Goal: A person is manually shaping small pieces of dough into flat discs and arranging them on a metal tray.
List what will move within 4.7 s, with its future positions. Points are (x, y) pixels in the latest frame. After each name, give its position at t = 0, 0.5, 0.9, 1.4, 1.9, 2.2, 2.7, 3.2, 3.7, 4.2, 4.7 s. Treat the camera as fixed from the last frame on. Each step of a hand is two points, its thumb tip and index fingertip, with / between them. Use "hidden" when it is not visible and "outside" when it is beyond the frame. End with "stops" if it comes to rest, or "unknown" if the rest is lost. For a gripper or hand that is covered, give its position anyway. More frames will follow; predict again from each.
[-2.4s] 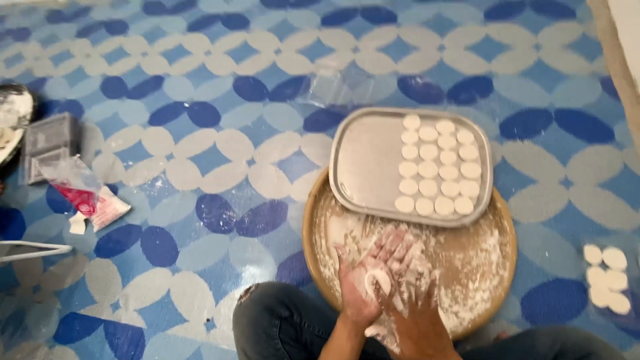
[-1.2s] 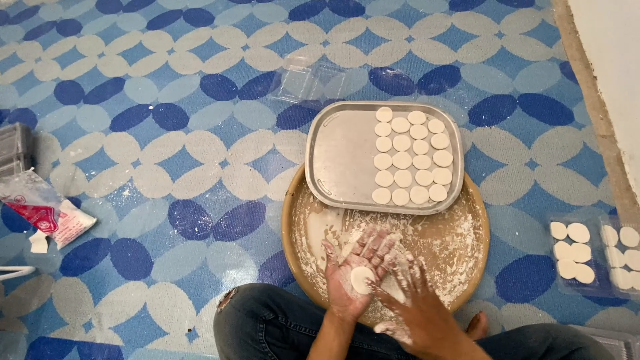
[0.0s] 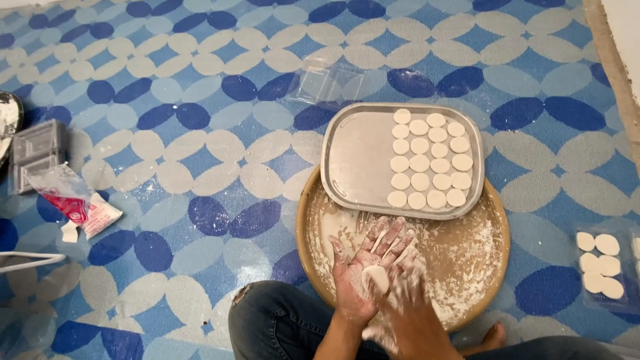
flat white dough disc: (375, 279) (374, 278) hidden hidden hidden hidden (398, 285) (378, 285) (375, 273) (378, 265) (395, 266)
left hand: (333, 240)/(380, 217) (344, 233)/(388, 221) (350, 232)/(389, 230) (335, 224)/(349, 217) (339, 232)/(347, 222) (341, 233)/(349, 224) (357, 250)/(376, 247) (338, 247)/(394, 237) (335, 240)/(382, 223) (356, 238)/(370, 228) (390, 257)/(396, 246)
right hand: (373, 323)/(374, 280) (387, 306)/(389, 270) (380, 303)/(385, 266) (364, 308)/(359, 289) (378, 302)/(359, 286) (400, 301)/(383, 283) (408, 301)/(404, 278) (378, 332)/(383, 291) (369, 319)/(377, 281) (381, 286)/(380, 260) (400, 271)/(393, 264)

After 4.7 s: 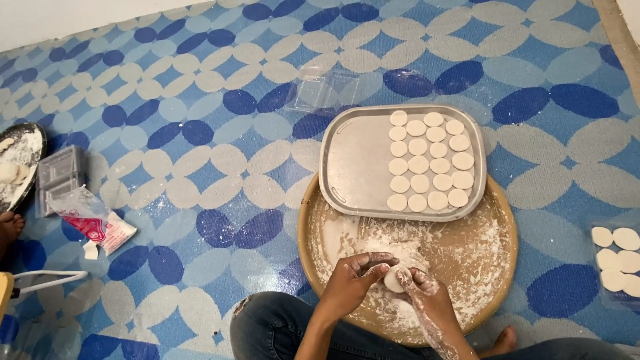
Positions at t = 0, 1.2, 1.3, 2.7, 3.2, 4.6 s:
flat white dough disc: (396, 279) (378, 202) (378, 202) (376, 208) (388, 202) (388, 202)
large white dough lump: (396, 256) (396, 256) (396, 256) (396, 256) (396, 256) (424, 259)
left hand: (386, 272)/(393, 260) (371, 201)/(374, 198) (371, 200)/(373, 197) (364, 208)/(374, 198) (369, 206)/(373, 198) (413, 269)/(409, 248)
right hand: (404, 282)/(397, 276) (391, 211)/(395, 205) (392, 210)/(394, 204) (401, 219)/(395, 200) (437, 252)/(424, 241) (439, 265)/(426, 253)

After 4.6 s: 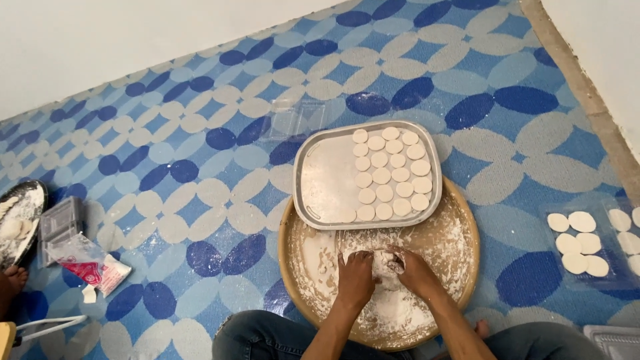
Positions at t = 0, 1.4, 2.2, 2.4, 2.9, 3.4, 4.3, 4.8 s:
large white dough lump: (383, 268) (366, 285) (367, 274) (359, 281) (346, 282) (346, 275) stops
left hand: (378, 279)/(371, 259) (356, 288)/(355, 269) (356, 290)/(356, 278) (357, 289)/(358, 276) (378, 308)/(379, 286) (360, 286)/(363, 281) (367, 288)/(366, 286) (367, 293)/(368, 290)
right hand: (399, 272)/(387, 262) (423, 269)/(422, 253) (427, 275)/(413, 257) (417, 266)/(422, 250) (405, 289)/(409, 274) (416, 285)/(416, 269) (393, 289)/(401, 272) (378, 292)/(391, 264)

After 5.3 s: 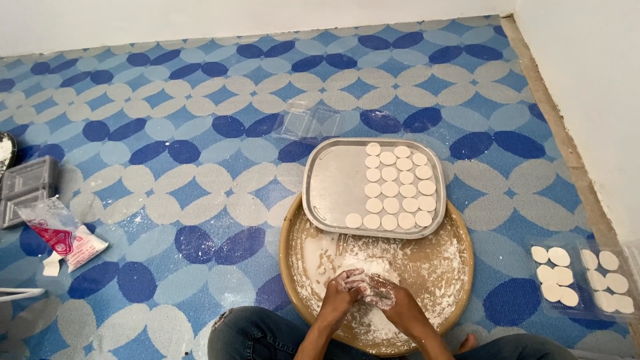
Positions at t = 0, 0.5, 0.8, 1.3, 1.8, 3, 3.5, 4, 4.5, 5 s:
small white dough piece: (364, 288) (367, 283) (365, 284) (366, 290) (360, 284) (362, 294) (358, 289) (359, 291) (358, 299) (365, 301)
left hand: (362, 290)/(360, 280) (359, 289)/(354, 276) (360, 290)/(355, 280) (361, 288)/(365, 285) (363, 291)/(363, 290) (353, 292)/(354, 285) (362, 295)/(362, 287) (360, 296)/(359, 283) (347, 289)/(357, 275) (354, 300)/(360, 281)
right hand: (376, 308)/(373, 286) (376, 308)/(376, 281) (380, 312)/(374, 283) (382, 312)/(374, 288) (374, 317)/(374, 282) (382, 318)/(378, 295) (379, 314)/(372, 289) (371, 313)/(369, 282) (373, 314)/(364, 292) (384, 324)/(387, 301)

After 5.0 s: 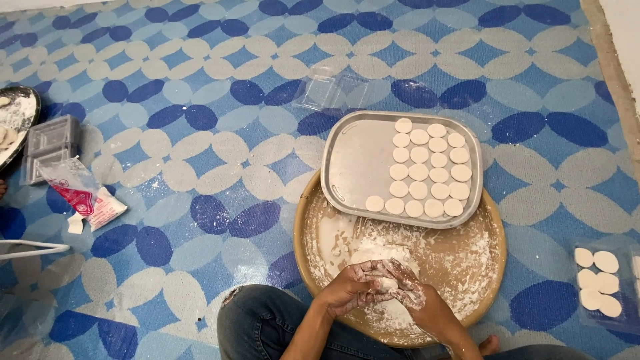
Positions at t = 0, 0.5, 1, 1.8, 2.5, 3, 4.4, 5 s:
left hand: (376, 284)/(384, 265) (376, 279)/(374, 274) (376, 286)/(377, 262) (382, 294)/(386, 283) (396, 304)/(398, 298) (394, 307)/(393, 299) (330, 260)/(331, 251) (329, 258)/(331, 248)
right hand: (405, 309)/(410, 285) (392, 300)/(387, 266) (398, 297)/(396, 271) (399, 305)/(388, 278) (373, 257)/(364, 248) (360, 243)/(353, 242) (356, 249)/(351, 247) (369, 248)/(358, 234)

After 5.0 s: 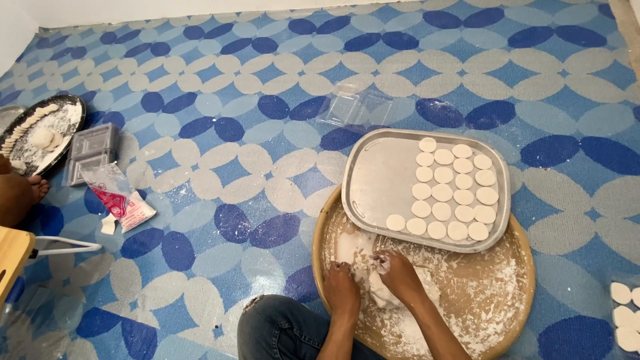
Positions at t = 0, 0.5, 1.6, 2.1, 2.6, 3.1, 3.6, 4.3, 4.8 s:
left hand: (345, 280)/(347, 270) (358, 269)/(361, 266) (384, 296)/(395, 292) (395, 312)/(392, 288) (388, 304)/(373, 282) (399, 308)/(400, 282) (404, 312)/(403, 300) (391, 304)/(393, 298) (392, 305)/(392, 298)
right hand: (386, 273)/(375, 258) (437, 313)/(438, 294) (406, 315)/(410, 291) (416, 313)/(424, 274) (410, 332)/(393, 294) (404, 329)/(404, 297) (416, 319)/(408, 293) (409, 318)/(406, 296) (411, 320)/(414, 296)

